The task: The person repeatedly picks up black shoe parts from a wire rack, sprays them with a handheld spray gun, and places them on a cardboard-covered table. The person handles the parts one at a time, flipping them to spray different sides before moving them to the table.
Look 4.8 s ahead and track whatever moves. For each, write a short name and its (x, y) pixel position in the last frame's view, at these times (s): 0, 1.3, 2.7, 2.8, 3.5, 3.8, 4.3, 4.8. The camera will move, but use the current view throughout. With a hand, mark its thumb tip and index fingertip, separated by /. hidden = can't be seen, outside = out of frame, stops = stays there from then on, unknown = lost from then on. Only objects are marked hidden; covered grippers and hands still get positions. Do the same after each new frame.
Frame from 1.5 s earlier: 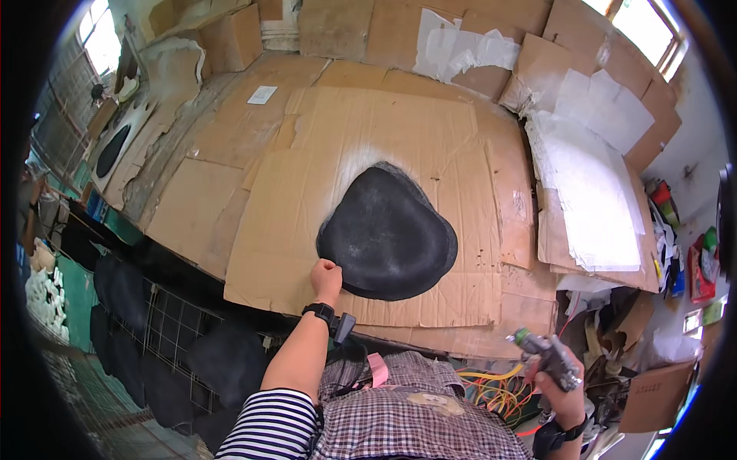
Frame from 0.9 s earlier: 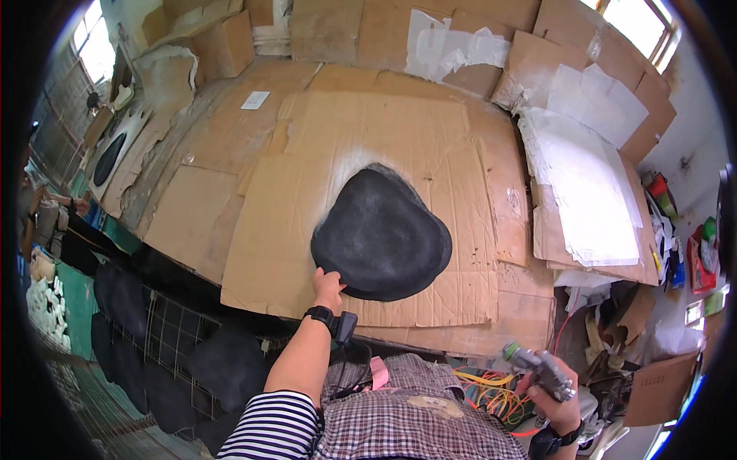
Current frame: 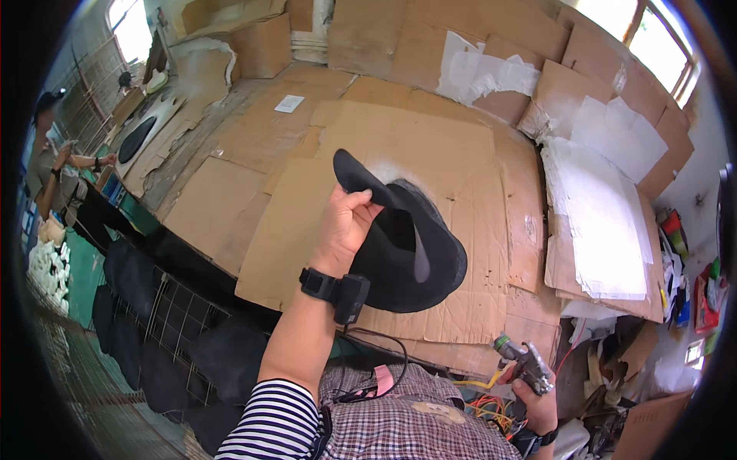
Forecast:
metal spray gun: (526, 365) (401, 345) (339, 337) (344, 334) (510, 324) (535, 370) (531, 399) (554, 387)
black shoe part: (389, 207) (179, 309) (127, 376) (127, 376) hidden hidden hidden hidden
wire rack shelf: hidden (116, 393) hidden hidden (173, 338) stops
left hand: (367, 195)/(362, 171) (194, 305)/(202, 306) unknown
right hand: (514, 382)/(519, 361) (399, 360)/(398, 350) (342, 350)/(348, 353) (345, 348)/(349, 350) (500, 345)/(499, 317) (522, 384)/(524, 359) (515, 414)/(520, 385) (534, 399)/(544, 375)

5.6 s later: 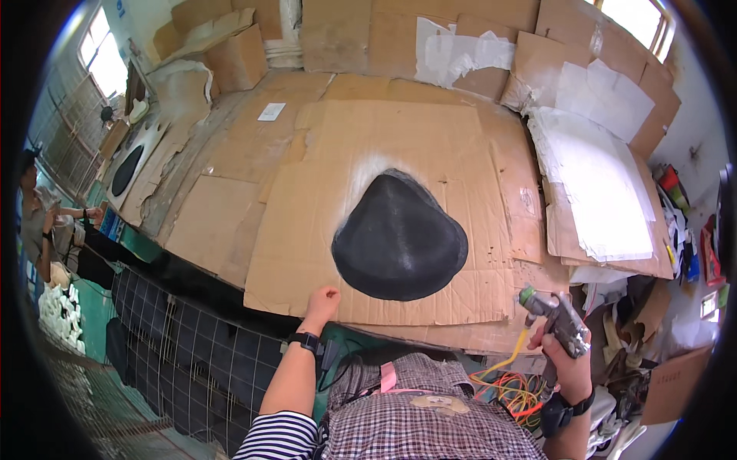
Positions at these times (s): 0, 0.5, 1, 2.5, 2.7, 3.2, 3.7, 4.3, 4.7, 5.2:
metal spray gun: (560, 321) (567, 349) (548, 352) (518, 330) (497, 326) (421, 332) (366, 362) (516, 318) (553, 368) (523, 379)
black shoe part: (398, 238) (401, 237) (402, 235) (378, 122) (301, 159) (128, 436) (227, 459) (226, 436) stops
left hand: (338, 294)/(337, 292) (347, 266)/(340, 263) (349, 261)/(346, 262) (342, 71)/(341, 69) (256, 135)/(257, 123) (174, 373)/(161, 357) outside (231, 390)/(220, 393) (266, 308)/(249, 300) (282, 302)/(269, 289)
right hand: (542, 341)/(546, 315) (553, 367)/(554, 342) (539, 369)/(541, 339) (508, 352)/(507, 326) (490, 349)/(487, 325) (425, 356)/(409, 330) (380, 381)/(357, 359) (505, 341)/(504, 311) (537, 383)/(544, 356) (506, 397)/(517, 362)

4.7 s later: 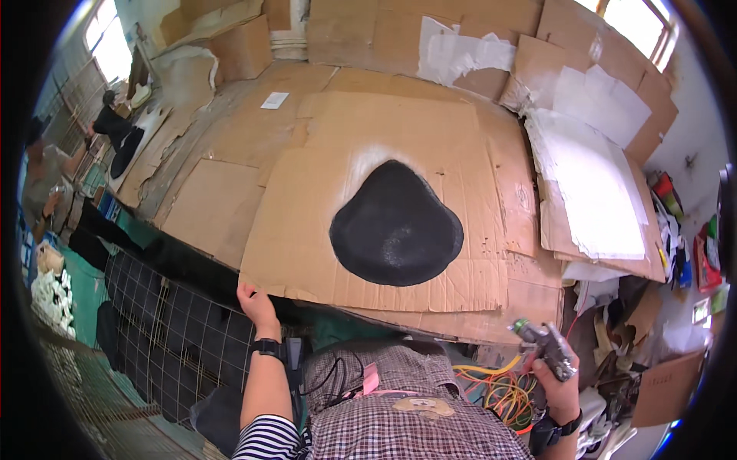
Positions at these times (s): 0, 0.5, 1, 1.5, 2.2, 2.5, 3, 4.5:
metal spray gun: (549, 348) (521, 357) (512, 378) (537, 354) (525, 349) (521, 361) (533, 362) (462, 306)
black shoe part: (396, 227) (396, 227) (396, 227) (396, 227) (399, 228) (399, 226) (396, 227) (202, 275)
left hand: (260, 291)/(243, 282) (276, 285)/(263, 272) (283, 273)/(281, 265) (313, 257)/(312, 256) (331, 237)/(330, 229) (336, 237)/(335, 234) (331, 248)/(330, 243) (200, 280)/(188, 262)
right hand: (534, 363)/(540, 337) (504, 375)/(514, 341) (499, 393)/(504, 367) (517, 363)/(527, 345) (510, 366)/(519, 337) (509, 381)/(514, 351) (519, 380)/(526, 352) (459, 330)/(454, 299)

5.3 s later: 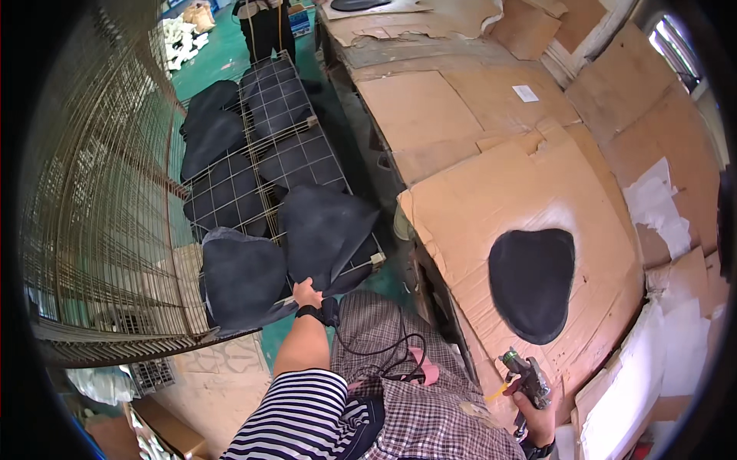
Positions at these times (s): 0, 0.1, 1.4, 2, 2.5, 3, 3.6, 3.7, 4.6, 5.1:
metal spray gun: (529, 379) (525, 383) (509, 365) (460, 336) (447, 334) (465, 348) (449, 339) (445, 337) (464, 344) (486, 366)
black shoe part: (244, 279) (244, 279) (244, 279) (250, 275) (240, 286) (238, 287) (233, 292) (231, 288) (229, 280) (229, 280)
left hand: (307, 277)/(299, 276) (306, 271)/(297, 273) (273, 298)/(273, 294) (214, 314)/(204, 311) (203, 324)/(200, 322) (201, 318)/(202, 316) (195, 326)/(199, 326) (198, 317)/(196, 319) (270, 248)/(270, 250) (304, 262)/(294, 259)
right hand: (515, 395)/(525, 365) (511, 399)/(522, 371) (495, 380)/(506, 355) (450, 351)/(455, 326) (436, 352)/(442, 325) (453, 363)/(460, 338) (440, 355)/(444, 329) (436, 355)/(441, 328) (448, 357)/(458, 333) (472, 378)/(486, 358)

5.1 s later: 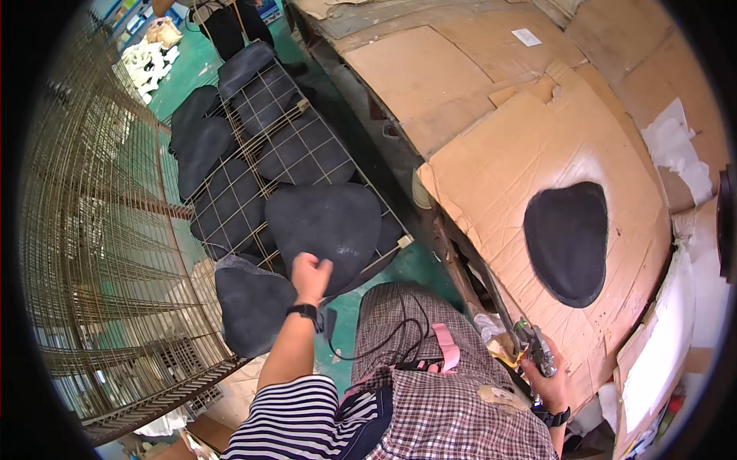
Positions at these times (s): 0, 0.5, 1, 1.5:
metal spray gun: (536, 347) (554, 366) (601, 414) (586, 427)
black shoe part: (325, 233) (337, 244) (412, 267) (412, 267)
left hand: (326, 263)/(315, 262) (356, 287)/(355, 280) (368, 220)/(362, 226) (474, 190)/(466, 192)
right hand: (523, 362)/(535, 337) (540, 378)/(554, 353) (592, 421)/(602, 402) (571, 436)/(589, 412)

